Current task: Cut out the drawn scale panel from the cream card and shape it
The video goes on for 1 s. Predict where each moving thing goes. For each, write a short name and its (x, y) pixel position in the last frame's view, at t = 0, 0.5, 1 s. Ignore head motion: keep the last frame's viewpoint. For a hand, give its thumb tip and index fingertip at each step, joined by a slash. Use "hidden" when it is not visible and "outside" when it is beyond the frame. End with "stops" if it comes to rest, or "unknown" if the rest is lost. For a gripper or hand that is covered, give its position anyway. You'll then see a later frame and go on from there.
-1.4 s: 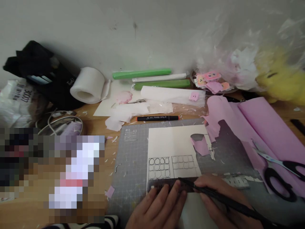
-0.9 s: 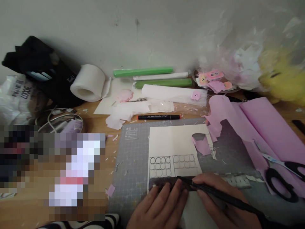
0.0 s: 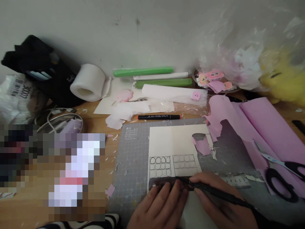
black pen: (220, 194) (218, 192) (226, 189)
right hand: (199, 190)/(193, 184) (197, 187)/(192, 182) (205, 182)/(199, 182)

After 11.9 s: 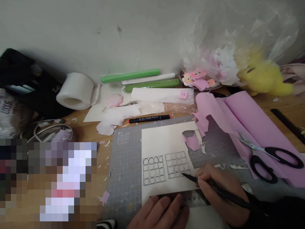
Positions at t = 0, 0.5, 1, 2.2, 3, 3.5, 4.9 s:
black pen: (224, 193) (233, 191) (230, 183) (194, 214) (192, 217) (191, 216) (187, 187)
steel ruler: hidden hidden (201, 200) outside stops
right hand: (202, 177)/(203, 186) (207, 174)/(211, 186) (207, 173)/(214, 187) outside outside outside/(179, 226) (182, 194)/(180, 178)

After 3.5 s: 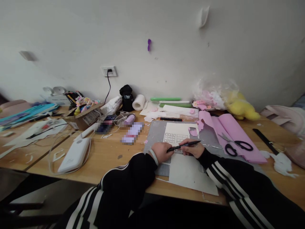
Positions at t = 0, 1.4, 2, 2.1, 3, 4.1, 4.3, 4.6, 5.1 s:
black pen: (183, 146) (185, 142) (189, 146) (195, 146) (218, 153) (220, 147) stops
steel ruler: (180, 151) (180, 151) (180, 151) (183, 157) (203, 145) (216, 150) stops
cream card with drawn scale panels: (182, 157) (182, 157) (182, 157) (180, 148) (175, 146) (167, 132) (163, 124) (168, 131) (176, 141)
black-handled scissors: (234, 144) (234, 144) (234, 144) (234, 144) (234, 144) (233, 146) (232, 146) (231, 147) (235, 131)
left hand: (173, 152)/(171, 151) (171, 137)/(170, 135) (168, 139)/(166, 133) (167, 140)/(164, 134) (161, 137)/(160, 134) (148, 129)/(148, 127) (148, 129)/(148, 127) (154, 130)/(155, 129) (160, 134)/(161, 133)
right hand: (178, 145)/(178, 146) (181, 142)/(182, 138) (185, 146)/(185, 143) (190, 144)/(190, 142) (211, 148)/(214, 148) (239, 146)/(242, 145) unknown

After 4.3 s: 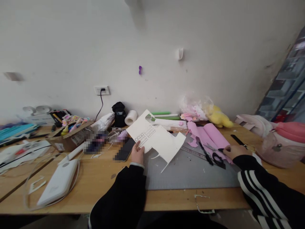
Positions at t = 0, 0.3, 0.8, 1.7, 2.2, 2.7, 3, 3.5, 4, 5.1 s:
cream card with drawn scale panels: (155, 137) (161, 143) (169, 150) (169, 129) (172, 130) (170, 127) (171, 126) (172, 127) (173, 126) (178, 127)
black-handled scissors: (216, 151) (215, 151) (214, 136) (168, 152) (169, 151) (169, 152) (169, 152) (169, 153) (169, 153) (172, 151)
left hand: (142, 142)/(141, 140) (148, 143)/(148, 142) (153, 146)/(154, 146) (159, 139)/(159, 137) (163, 140)/(163, 138) (163, 141)/(162, 135) (164, 142)/(161, 136) (164, 142)/(161, 135) (164, 141)/(162, 135) (167, 143)/(165, 137)

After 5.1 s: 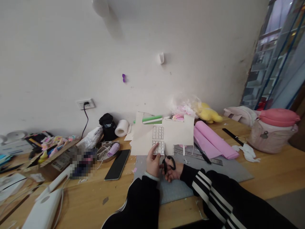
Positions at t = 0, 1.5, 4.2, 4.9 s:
cream card with drawn scale panels: (163, 135) (163, 135) (163, 143) (165, 143)
left hand: (161, 151)/(157, 144) (157, 149)/(156, 144) (154, 156)/(156, 150) (156, 156)/(159, 154)
right hand: (162, 157)/(157, 168) (166, 156)/(166, 164) (166, 163)/(168, 167) (166, 160)/(168, 164)

